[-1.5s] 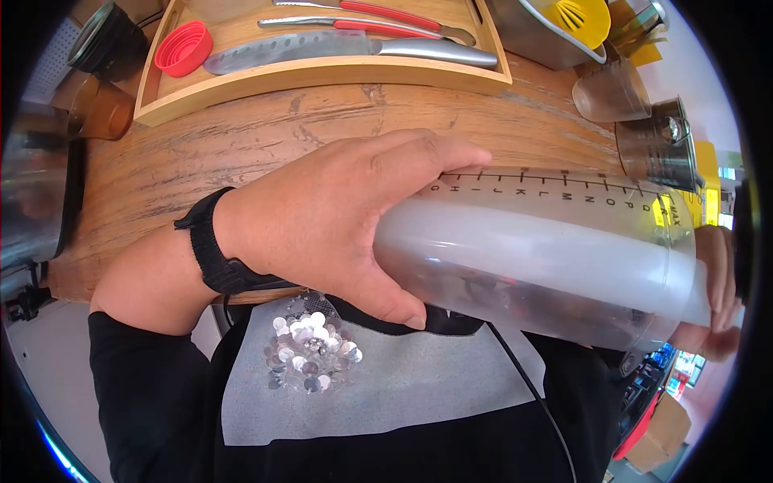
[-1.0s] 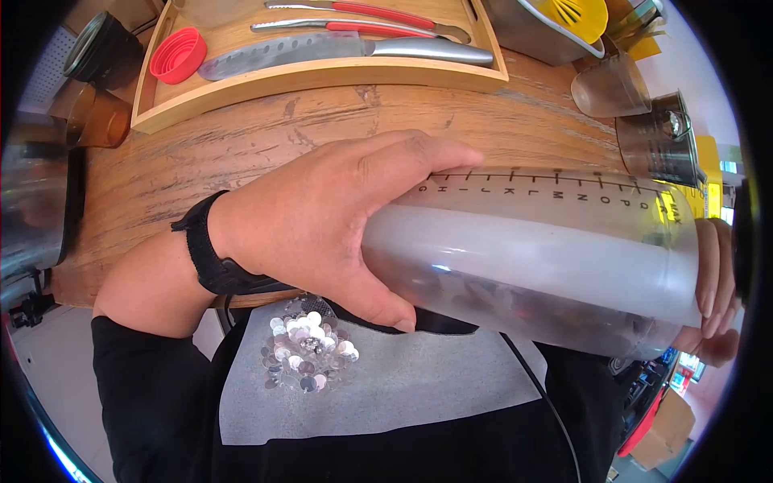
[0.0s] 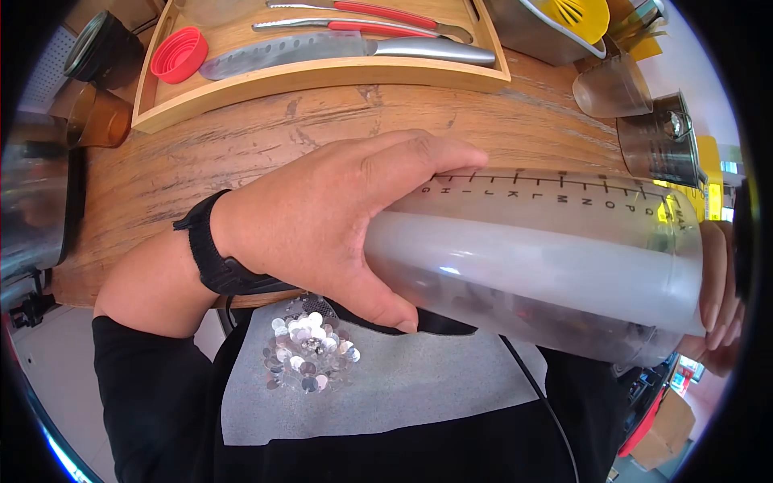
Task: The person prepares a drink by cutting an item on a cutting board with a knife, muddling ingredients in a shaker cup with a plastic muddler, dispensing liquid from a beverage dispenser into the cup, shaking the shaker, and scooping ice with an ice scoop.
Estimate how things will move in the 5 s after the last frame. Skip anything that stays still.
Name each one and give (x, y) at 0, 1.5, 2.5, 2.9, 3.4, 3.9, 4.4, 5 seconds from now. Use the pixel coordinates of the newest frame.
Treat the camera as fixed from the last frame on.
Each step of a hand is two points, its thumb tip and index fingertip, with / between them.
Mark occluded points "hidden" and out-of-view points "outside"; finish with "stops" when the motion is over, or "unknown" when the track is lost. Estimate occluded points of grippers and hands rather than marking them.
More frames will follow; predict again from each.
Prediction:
frosted white plastic muddler: (543, 263) (548, 267) (546, 269) (554, 262) (553, 257) (554, 261) (558, 249) (557, 264)

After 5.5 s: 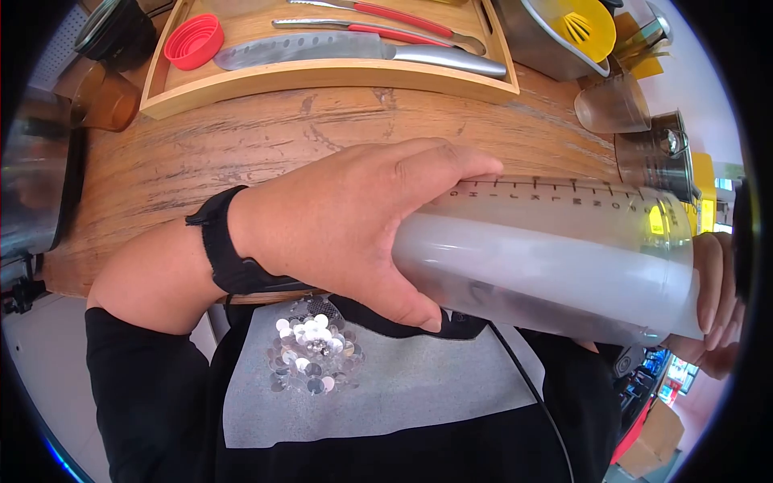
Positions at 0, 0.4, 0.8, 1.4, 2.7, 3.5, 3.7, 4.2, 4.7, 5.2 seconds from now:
clear plastic shaker cup with letter markings: (540, 256) (542, 253) (543, 250) (542, 264) (543, 248) (562, 177) (563, 184) (557, 206) (552, 165) (542, 177)
frosted white plastic muddler: (553, 268) (558, 264) (558, 266) (560, 269) (564, 260) (554, 209) (608, 203) (590, 188) (579, 179) (588, 199)
left hand: (416, 313)/(500, 167) (416, 309)/(499, 162) (417, 307)/(497, 158) (416, 312)/(505, 166) (417, 320)/(491, 156) (427, 282)/(476, 102) (432, 273)/(469, 86) (417, 285)/(477, 94) (427, 266)/(469, 83) (419, 266)/(467, 84)

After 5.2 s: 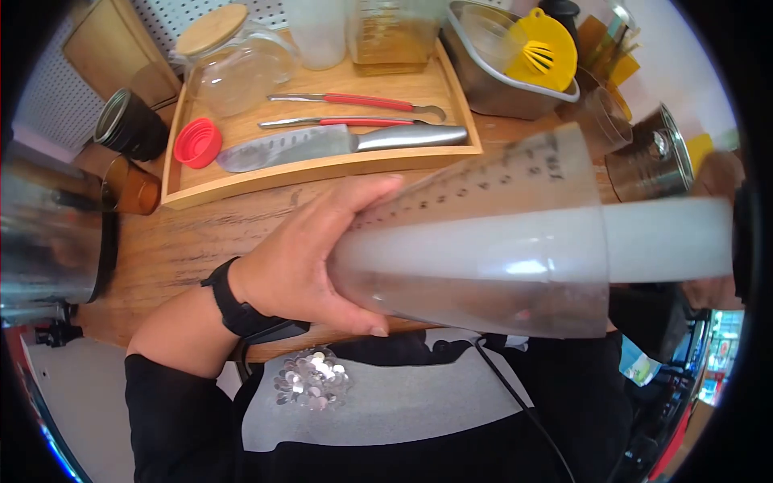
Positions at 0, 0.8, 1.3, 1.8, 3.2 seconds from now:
clear plastic shaker cup with letter markings: (473, 242) (481, 260) (482, 251) hidden (477, 251)
frosted white plastic muddler: (537, 245) hidden hidden (511, 253) (511, 247)

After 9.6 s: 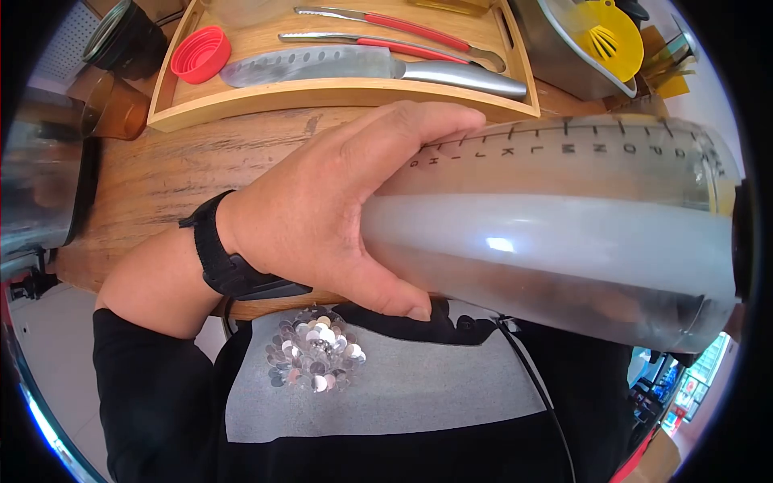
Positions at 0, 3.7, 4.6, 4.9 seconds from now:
clear plastic shaker cup with letter markings: (543, 225) (521, 218) (523, 211) (527, 211)
frosted white plastic muddler: (553, 235) hidden (547, 200) (547, 202)
left hand: (415, 312)/(472, 119) (406, 294)/(462, 110) (409, 312)/(464, 109) (409, 310)/(465, 111)

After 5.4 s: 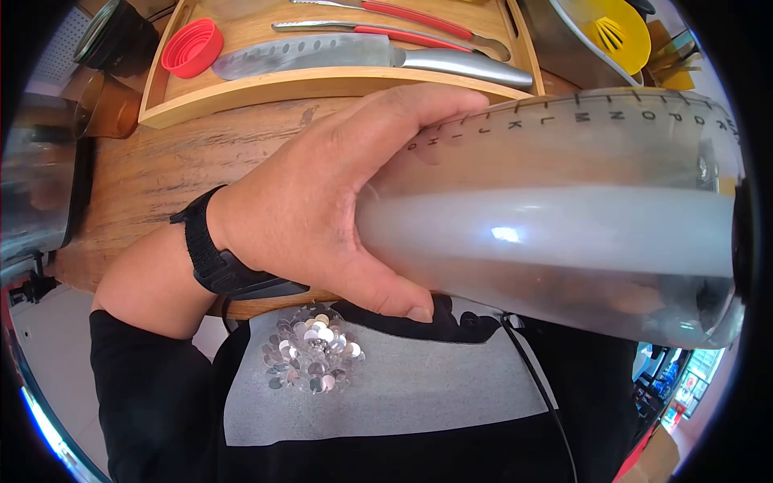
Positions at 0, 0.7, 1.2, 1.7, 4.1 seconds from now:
frosted white plastic muddler: (551, 227) (554, 221) (558, 224) (558, 207) (559, 221)

